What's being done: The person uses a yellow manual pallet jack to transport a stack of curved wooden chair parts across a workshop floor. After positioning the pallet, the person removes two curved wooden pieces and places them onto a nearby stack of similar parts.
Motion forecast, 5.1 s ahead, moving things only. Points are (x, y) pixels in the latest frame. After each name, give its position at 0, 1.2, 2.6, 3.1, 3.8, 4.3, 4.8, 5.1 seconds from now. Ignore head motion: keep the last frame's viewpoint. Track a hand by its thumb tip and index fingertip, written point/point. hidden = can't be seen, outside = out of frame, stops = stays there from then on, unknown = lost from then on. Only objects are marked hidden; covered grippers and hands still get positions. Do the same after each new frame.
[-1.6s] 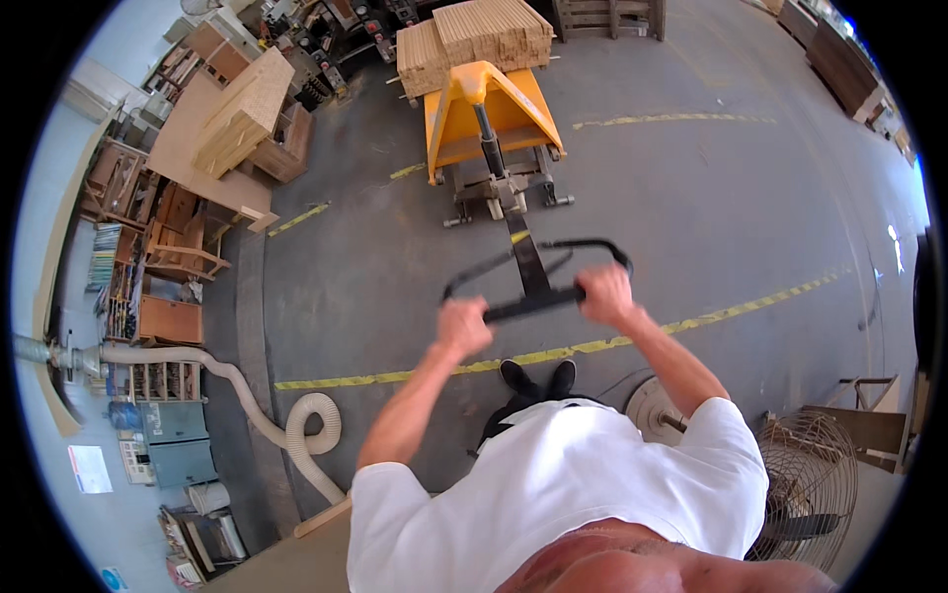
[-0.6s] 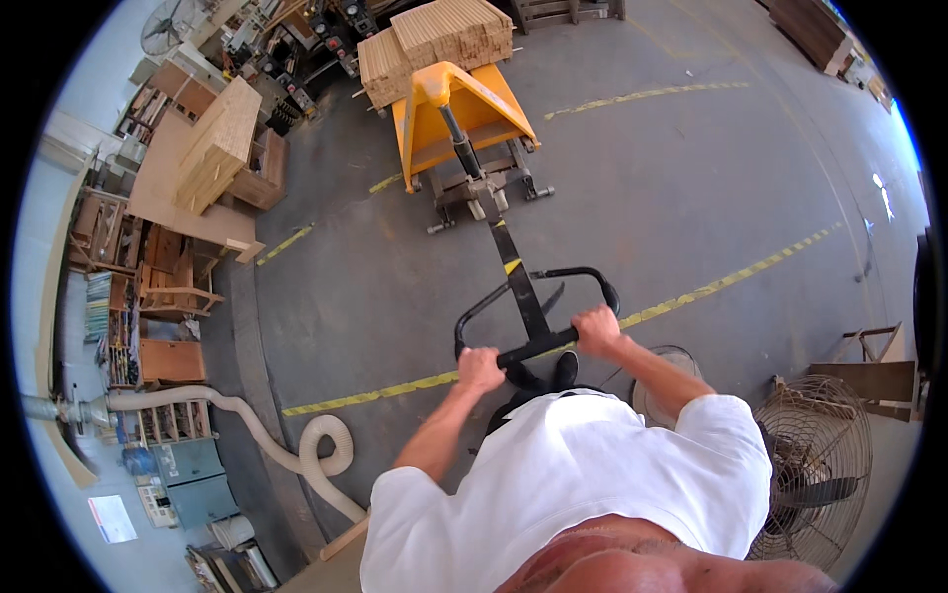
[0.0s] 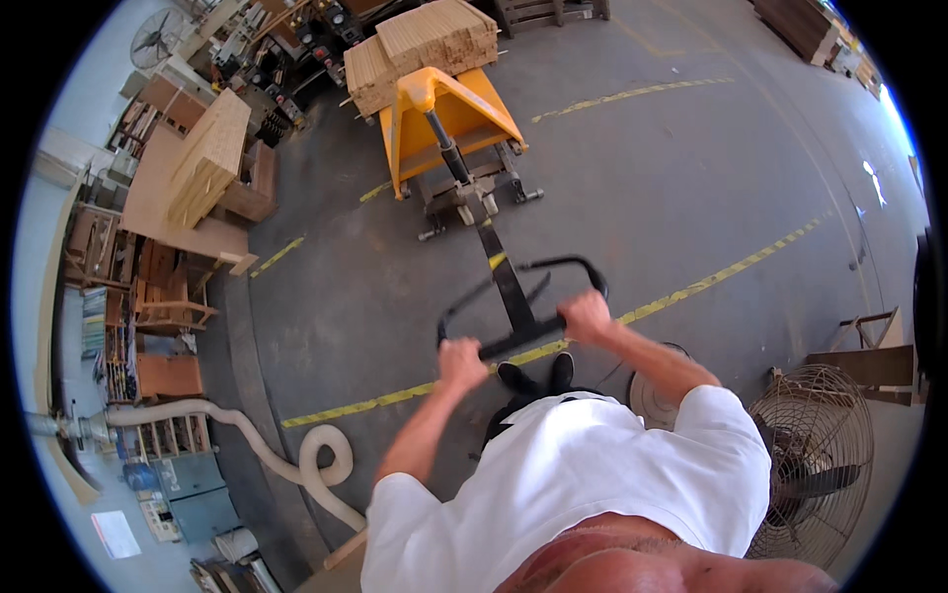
left hand: (479, 356)/(475, 347) (446, 304)/(441, 292) (487, 371)/(484, 364) (482, 362)/(480, 355) (491, 371)/(483, 362) (491, 378)/(487, 369) (488, 374)/(483, 367) (440, 296)/(435, 288)
right hand: (570, 321)/(569, 312) (549, 252)/(548, 246) (573, 338)/(569, 328) (570, 330)/(567, 319) (572, 334)/(570, 327) (573, 347)/(572, 337) (570, 341)/(569, 333) (545, 248)/(545, 243)

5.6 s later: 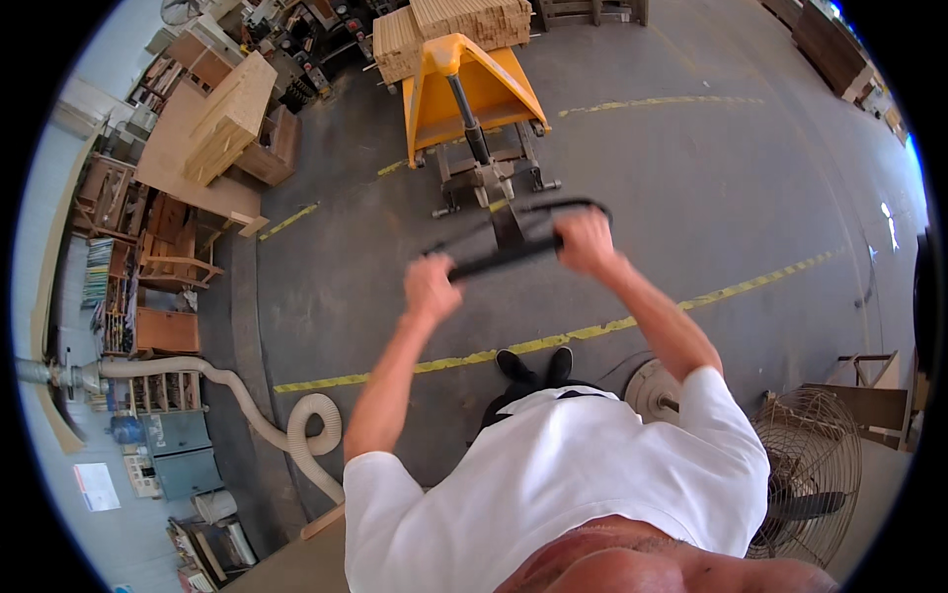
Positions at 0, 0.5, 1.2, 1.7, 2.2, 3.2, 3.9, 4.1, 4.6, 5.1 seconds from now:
left hand: (463, 285)/(453, 274) (470, 316)/(466, 306) (439, 250)/(434, 242) (437, 254)/(435, 244) (456, 296)/(455, 288) (482, 349)/(481, 341) (445, 277)/(444, 269) (455, 305)/(456, 297) (441, 265)/(438, 255) (437, 255)/(436, 244)
right hand: (568, 250)/(567, 243) (575, 282)/(573, 275) (554, 214)/(555, 207) (554, 213)/(555, 208) (567, 258)/(566, 253) (575, 323)/(574, 315) (561, 243)/(560, 238) (565, 274)/(564, 268) (556, 231)/(556, 227) (554, 213)/(552, 208)

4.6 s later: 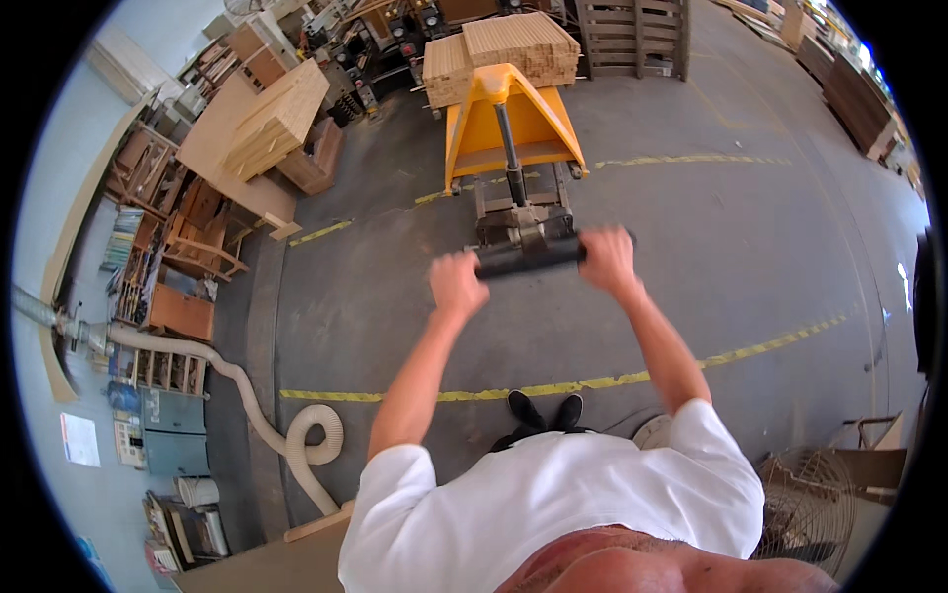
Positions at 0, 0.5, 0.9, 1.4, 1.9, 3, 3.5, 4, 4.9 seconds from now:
left hand: (475, 294)/(475, 284) (474, 284)/(474, 273) (494, 356)/(493, 346) (504, 384)/(498, 375) (503, 391)/(502, 383) (504, 390)/(506, 381) (502, 389)/(502, 382) (500, 378)/(500, 369) (477, 296)/(477, 286)
right hand: (586, 274)/(587, 270) (586, 257)/(585, 251) (595, 332)/(593, 329) (594, 365)/(592, 359) (591, 375)/(590, 366) (593, 375)/(592, 366) (594, 373)/(593, 364) (592, 364)/(593, 353) (588, 265)/(589, 257)

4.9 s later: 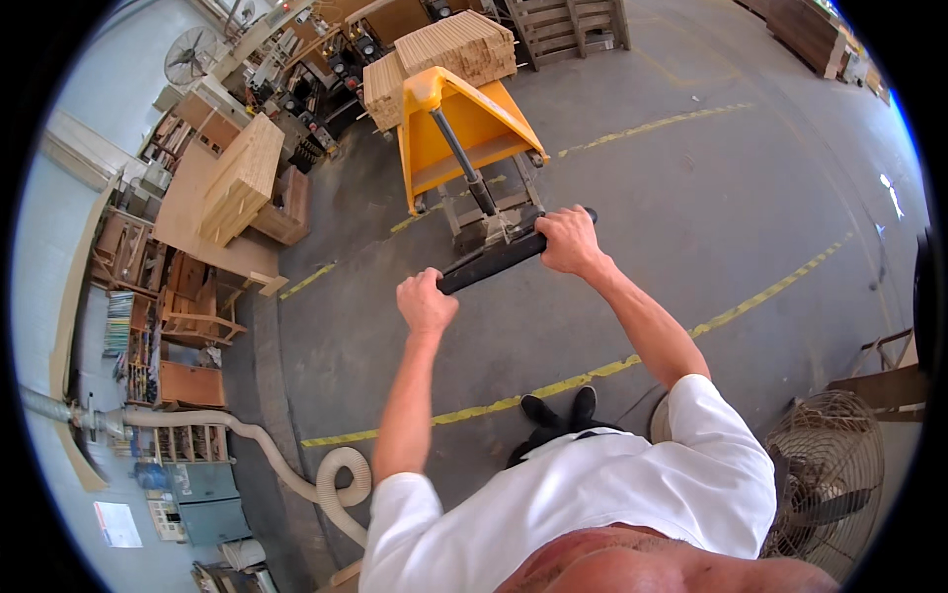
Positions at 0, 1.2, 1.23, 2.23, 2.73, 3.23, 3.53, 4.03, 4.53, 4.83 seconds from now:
left hand: (458, 317)/(455, 308) (483, 361)/(483, 352) (496, 383)/(497, 375) (480, 359)/(476, 351) (469, 349)/(468, 341) (453, 326)/(450, 317) (500, 402)/(498, 394) (503, 408)/(504, 400) (502, 403)/(500, 396) (447, 323)/(446, 314)
right hand: (558, 264)/(557, 256) (583, 320)/(583, 316) (589, 348)/(588, 344) (582, 320)/(580, 314) (574, 305)/(574, 300) (559, 272)/(558, 267) (592, 370)/(589, 363) (592, 378)/(590, 369) (590, 373)/(588, 367) (555, 265)/(552, 257)

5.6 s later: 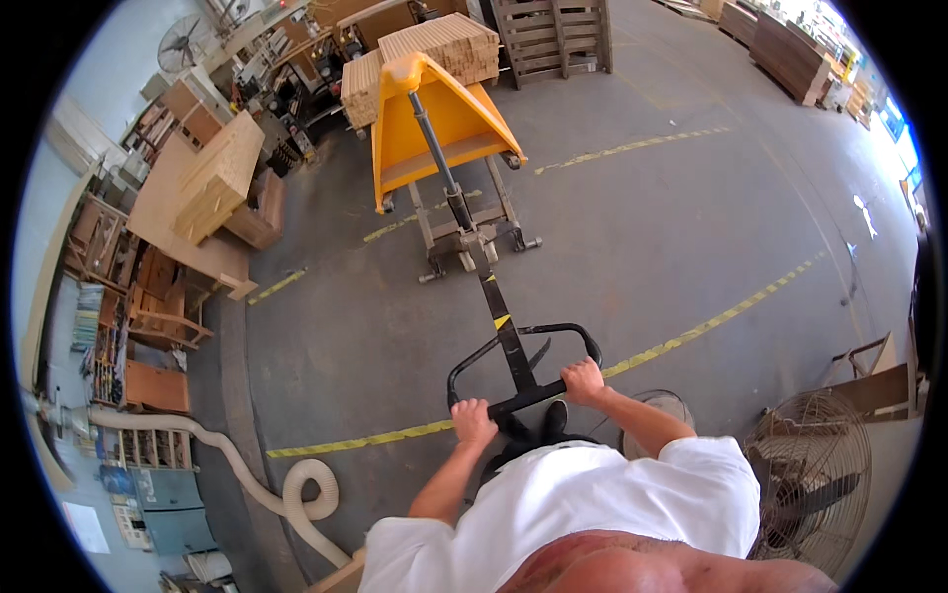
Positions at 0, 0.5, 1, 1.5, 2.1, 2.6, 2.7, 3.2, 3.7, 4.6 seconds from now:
left hand: (480, 408)/(477, 401) (474, 399)/(473, 391) (453, 368)/(450, 361) (435, 333)/(433, 324) (449, 352)/(445, 343) (435, 331)/(433, 321) (461, 382)/(458, 373) (443, 349)/(441, 339) (430, 319)/(426, 309) (477, 407)/(477, 399)
right hand: (566, 378)/(565, 371) (565, 364)/(564, 358) (553, 330)/(551, 322) (544, 291)/(542, 282) (552, 308)/(551, 304) (546, 284)/(543, 278) (560, 342)/(558, 336) (551, 303)/(549, 298) (539, 269)/(538, 264) (570, 370)/(568, 365)

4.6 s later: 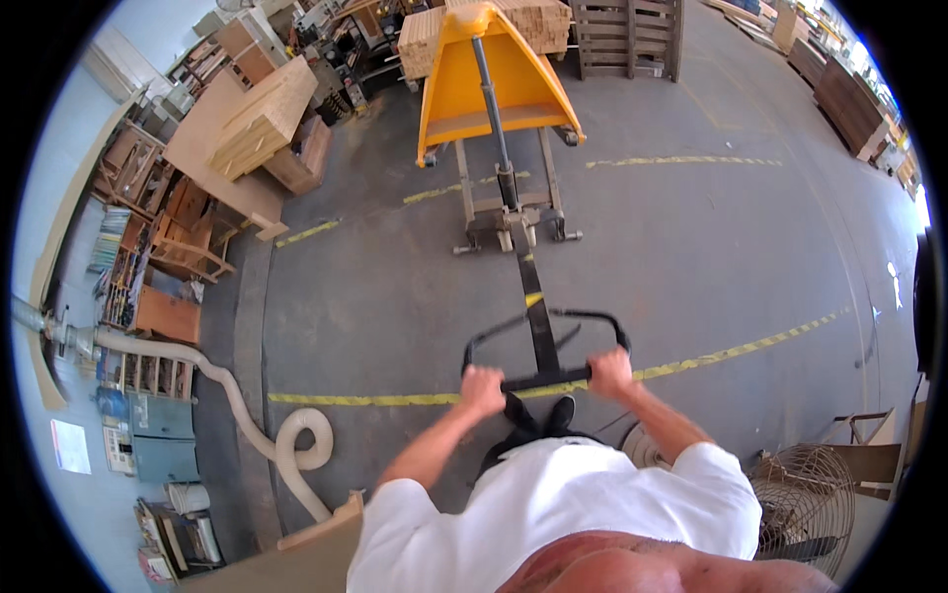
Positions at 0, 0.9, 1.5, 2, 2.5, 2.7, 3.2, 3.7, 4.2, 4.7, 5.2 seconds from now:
yellow manual pallet jack: (504, 168) (506, 174) (506, 170) (497, 162) (500, 164) (506, 171) (506, 171) (502, 166) (499, 169) (500, 115) (500, 115)
left hand: (494, 389)/(496, 380) (469, 324)/(468, 316) (472, 338)/(472, 329) (462, 297)/(462, 287) (461, 296)/(461, 285) (485, 373)/(483, 364) (470, 326)/(471, 317) (468, 297)/(466, 287) (479, 337)/(478, 320) (383, 317)/(383, 317) (333, 329)/(334, 330)
right hand: (594, 371)/(593, 365) (590, 300)/(590, 298) (589, 313)/(589, 306) (585, 270)/(585, 266) (585, 275)/(585, 269) (587, 356)/(589, 348) (588, 302)/(589, 297) (590, 269)/(589, 265) (600, 308)/(595, 299) (533, 194)/(539, 182) (463, 290)/(471, 294)

